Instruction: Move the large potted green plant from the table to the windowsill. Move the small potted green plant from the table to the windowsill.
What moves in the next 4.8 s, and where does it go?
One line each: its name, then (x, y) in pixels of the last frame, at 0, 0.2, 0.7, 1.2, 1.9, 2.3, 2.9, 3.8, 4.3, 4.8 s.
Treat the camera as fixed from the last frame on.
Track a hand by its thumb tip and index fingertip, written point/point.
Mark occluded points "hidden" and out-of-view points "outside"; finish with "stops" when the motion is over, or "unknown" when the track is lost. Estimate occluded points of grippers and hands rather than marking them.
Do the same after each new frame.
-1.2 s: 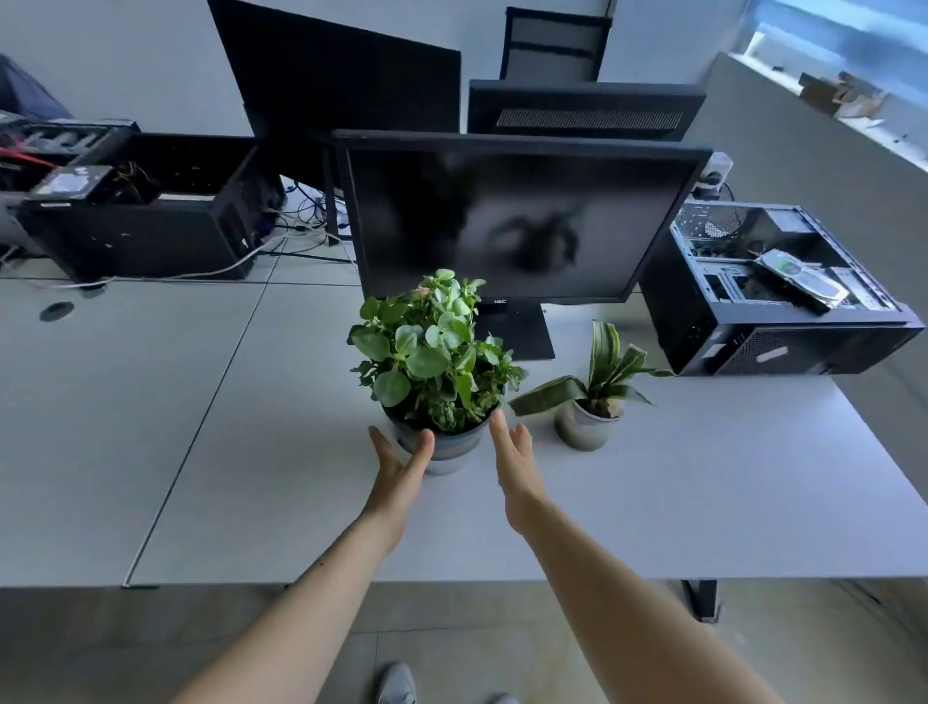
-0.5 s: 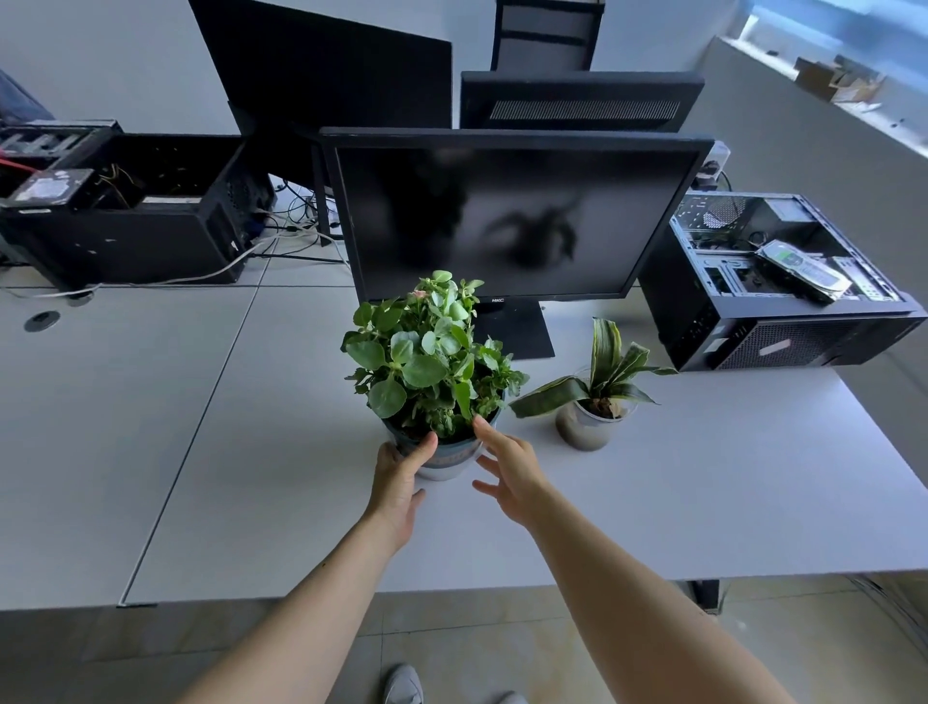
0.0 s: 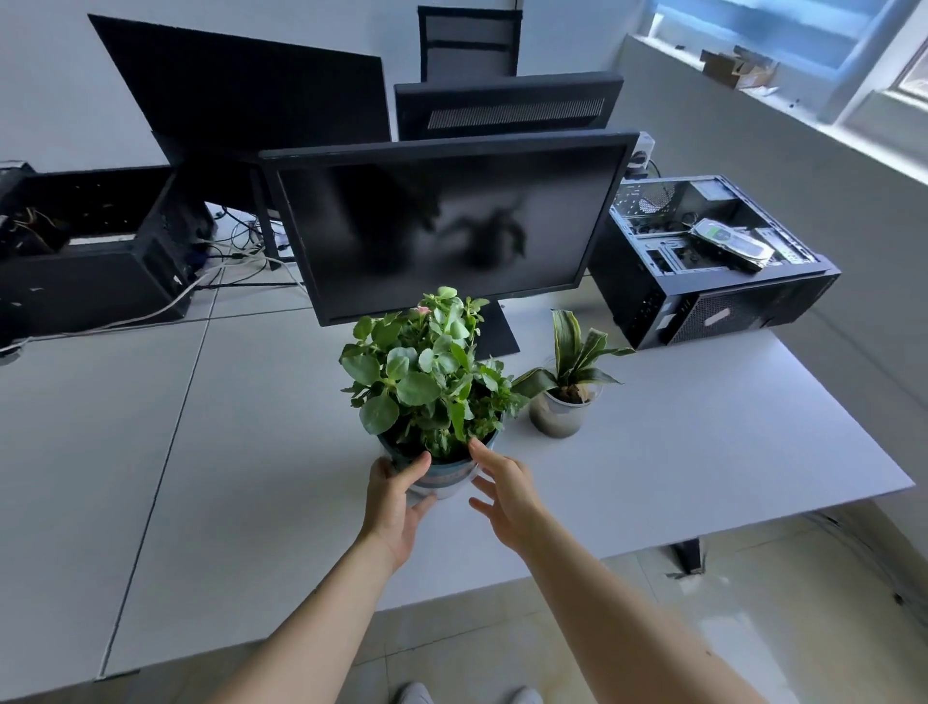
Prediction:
large round-leaf plant in dark pot: (432, 399) (461, 403) (672, 454) outside outside outside outside outside outside outside
left hand: (433, 455)/(418, 442) (460, 463)/(446, 450) (650, 525)/(617, 496) outside outside outside outside outside outside outside
right hand: (464, 441)/(467, 451) (494, 450)/(494, 458) (689, 520)/(679, 524) outside outside outside outside outside outside outside

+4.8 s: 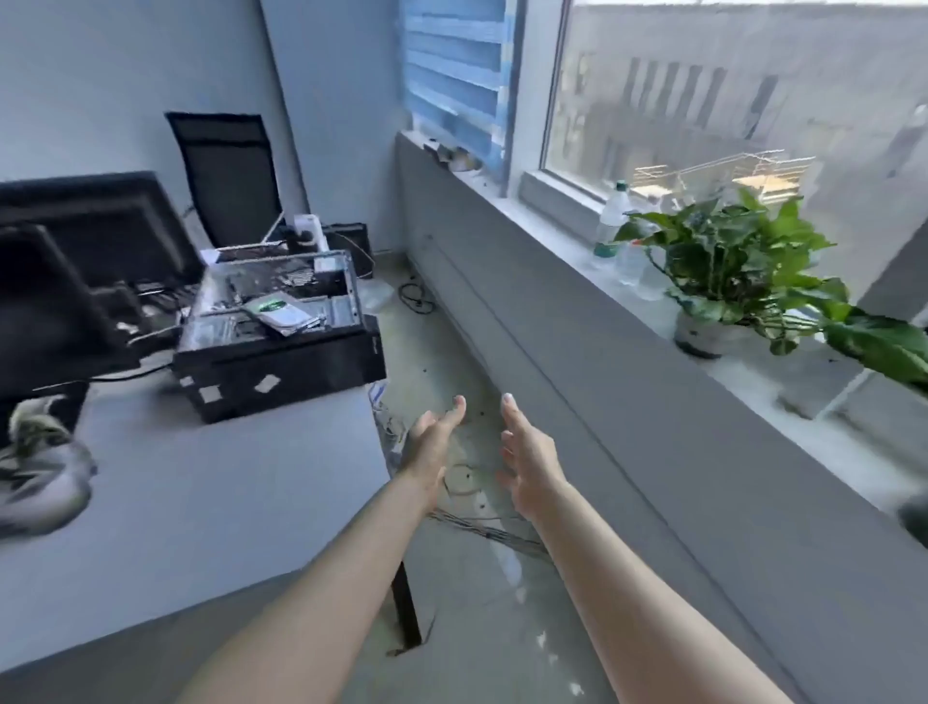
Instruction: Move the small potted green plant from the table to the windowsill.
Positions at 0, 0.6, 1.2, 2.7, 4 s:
small snake plant in white pot: (36, 472) (36, 472) (36, 472) (280, 448) outside
left hand: (465, 390)/(448, 405) (55, 455)/(71, 477) outside (236, 459)/(257, 450) outside
right hand: (498, 395)/(495, 417) (99, 443)/(130, 466) outside/(46, 497) (249, 459)/(279, 466) outside

